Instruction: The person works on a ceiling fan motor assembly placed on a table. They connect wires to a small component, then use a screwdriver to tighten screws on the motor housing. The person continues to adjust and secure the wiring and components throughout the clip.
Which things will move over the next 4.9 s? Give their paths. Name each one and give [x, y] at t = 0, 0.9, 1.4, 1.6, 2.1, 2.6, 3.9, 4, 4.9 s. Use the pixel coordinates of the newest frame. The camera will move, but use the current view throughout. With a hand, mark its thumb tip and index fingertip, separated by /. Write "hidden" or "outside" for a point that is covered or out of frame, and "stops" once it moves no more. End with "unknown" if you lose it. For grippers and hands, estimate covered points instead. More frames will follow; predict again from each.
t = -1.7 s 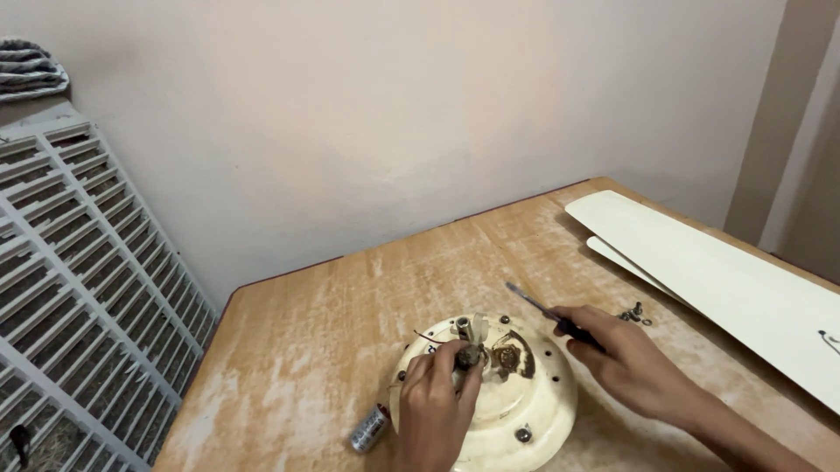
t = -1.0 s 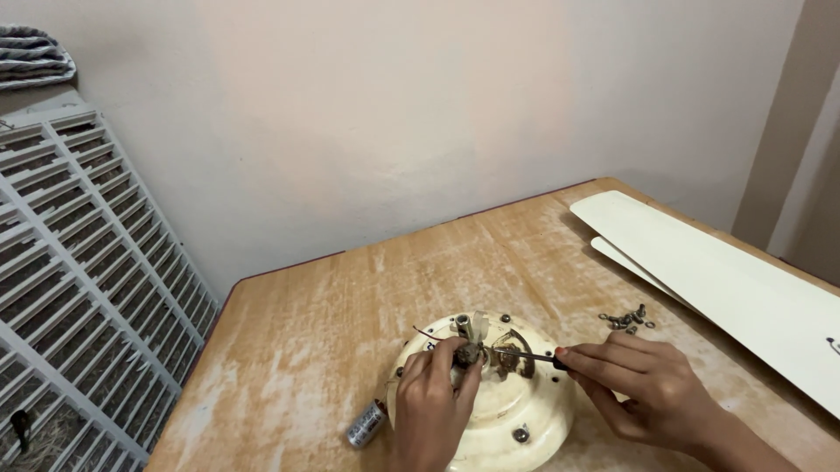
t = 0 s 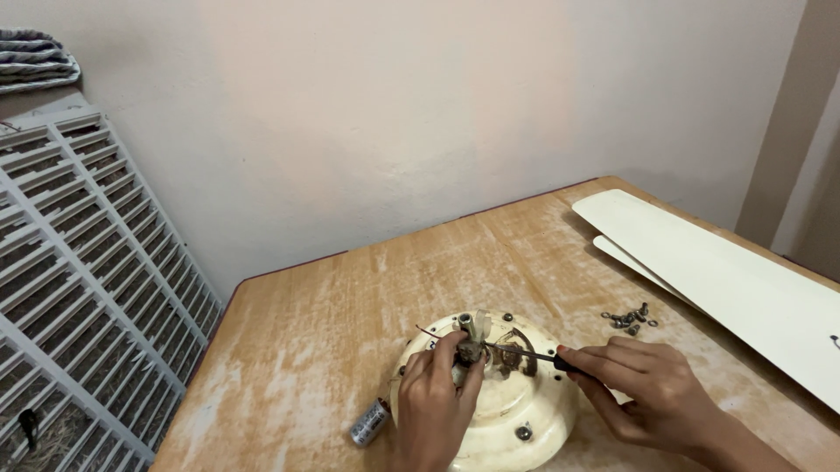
black-handled screwdriver: [558, 361] [550, 357] [554, 357] [552, 358] [547, 356] [543, 355] [545, 350] [543, 349] [562, 359]
right hand: [580, 379]/[563, 350] [570, 369]/[554, 350] [575, 365]/[556, 346] [570, 364]/[551, 347] [576, 366]/[555, 351] [561, 375]/[551, 349] [569, 366]/[557, 336] [557, 372]/[551, 341] [574, 376]/[565, 353]

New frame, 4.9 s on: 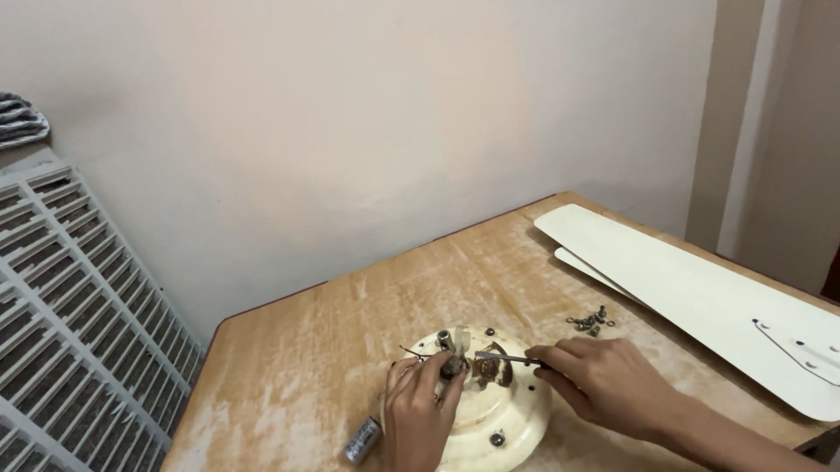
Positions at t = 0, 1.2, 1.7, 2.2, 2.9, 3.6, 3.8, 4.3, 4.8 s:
black-handled screwdriver: [533, 362] [511, 361] [519, 363] [516, 362] [521, 359] [512, 353] [514, 355] [521, 360] [515, 359]
right hand: [545, 376]/[535, 356] [534, 382]/[515, 362] [519, 376]/[516, 364] [555, 377]/[522, 358] [518, 368]/[520, 366] [539, 364]/[514, 349] [538, 362]/[518, 343] [517, 370]/[507, 362] [522, 379]/[524, 368]

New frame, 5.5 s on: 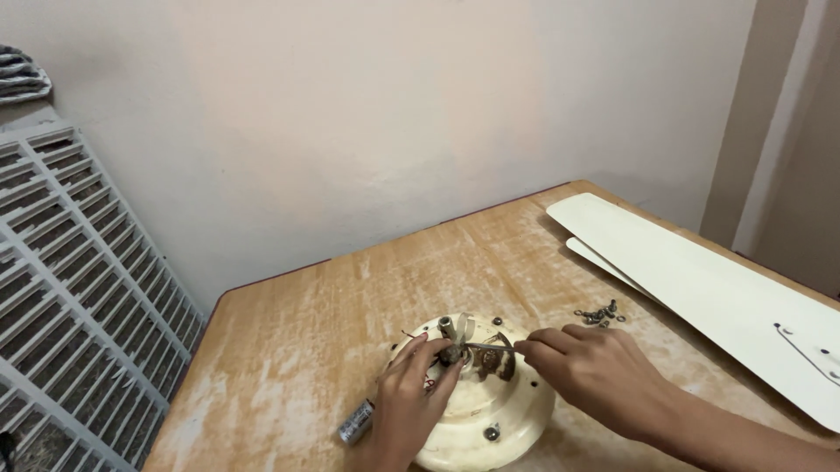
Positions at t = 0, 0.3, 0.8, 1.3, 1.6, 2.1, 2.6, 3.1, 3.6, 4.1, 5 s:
right hand: [544, 365]/[533, 350] [548, 370]/[519, 349] [542, 371]/[533, 354] [534, 381]/[527, 349] [540, 371]/[531, 357] [529, 374]/[530, 355] [536, 369]/[534, 355] [534, 379]/[535, 360] [547, 378]/[539, 362] [534, 378]/[534, 362] [526, 350]/[532, 336]

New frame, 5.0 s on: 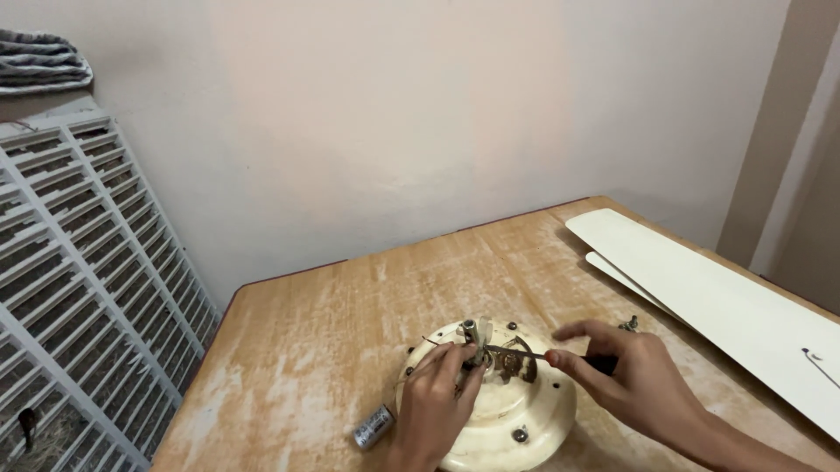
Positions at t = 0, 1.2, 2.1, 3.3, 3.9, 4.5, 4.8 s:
right hand: [551, 358]/[557, 345] [556, 369]/[564, 353] [573, 359]/[571, 351] [565, 360]/[570, 350] stops

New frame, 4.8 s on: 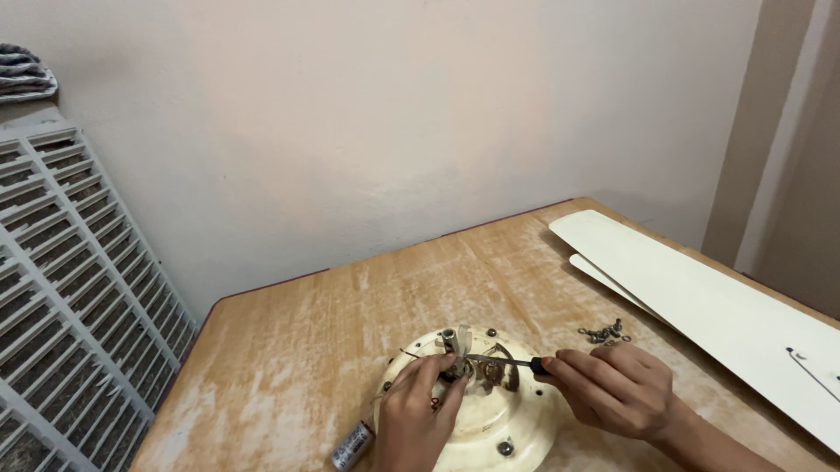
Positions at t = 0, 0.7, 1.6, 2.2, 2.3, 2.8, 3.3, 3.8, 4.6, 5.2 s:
black-handled screwdriver: [537, 364] [536, 365] [536, 365] [538, 362] [537, 361] [536, 361] [558, 329] [566, 355] [571, 365] [577, 374]
left hand: [461, 379]/[447, 360] [459, 381]/[447, 362] [457, 380]/[443, 361] [459, 382]/[445, 363] [458, 382]/[446, 364] [457, 382]/[447, 362] [464, 380]/[444, 354] [429, 371]/[428, 353] [425, 370]/[417, 345] [419, 370]/[417, 372]
right hand: [547, 372]/[551, 359] [543, 374]/[545, 358] [537, 372]/[543, 355] [548, 361]/[539, 353] [546, 361]/[537, 350] [544, 361]/[539, 350] [550, 332]/[562, 319] [562, 360]/[578, 363] [522, 347]/[521, 320] [461, 359]/[444, 329]

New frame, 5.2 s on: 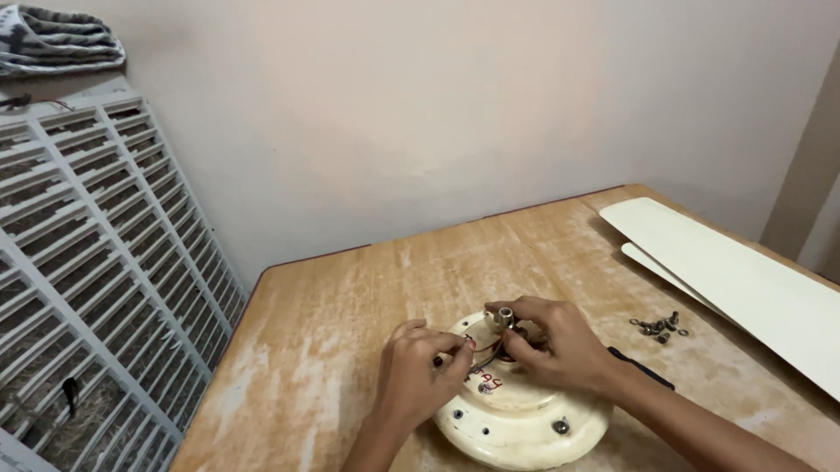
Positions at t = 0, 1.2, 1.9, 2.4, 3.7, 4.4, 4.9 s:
silver cylindrical capacitor with wires: hidden [415, 438] [444, 458] [480, 462] [477, 456] [488, 461] [477, 463]
left hand: [468, 346]/[464, 348] [469, 384]/[469, 382] [488, 367]/[491, 371] [499, 382]/[498, 368] [486, 356]/[492, 373] [497, 374]/[497, 380] [494, 362]/[498, 367]
right hand: [510, 339]/[492, 309] [506, 379]/[491, 357] [511, 370]/[496, 351] [519, 366]/[500, 358] [511, 361]/[500, 351] [514, 359]/[506, 351] [515, 359]/[500, 344]

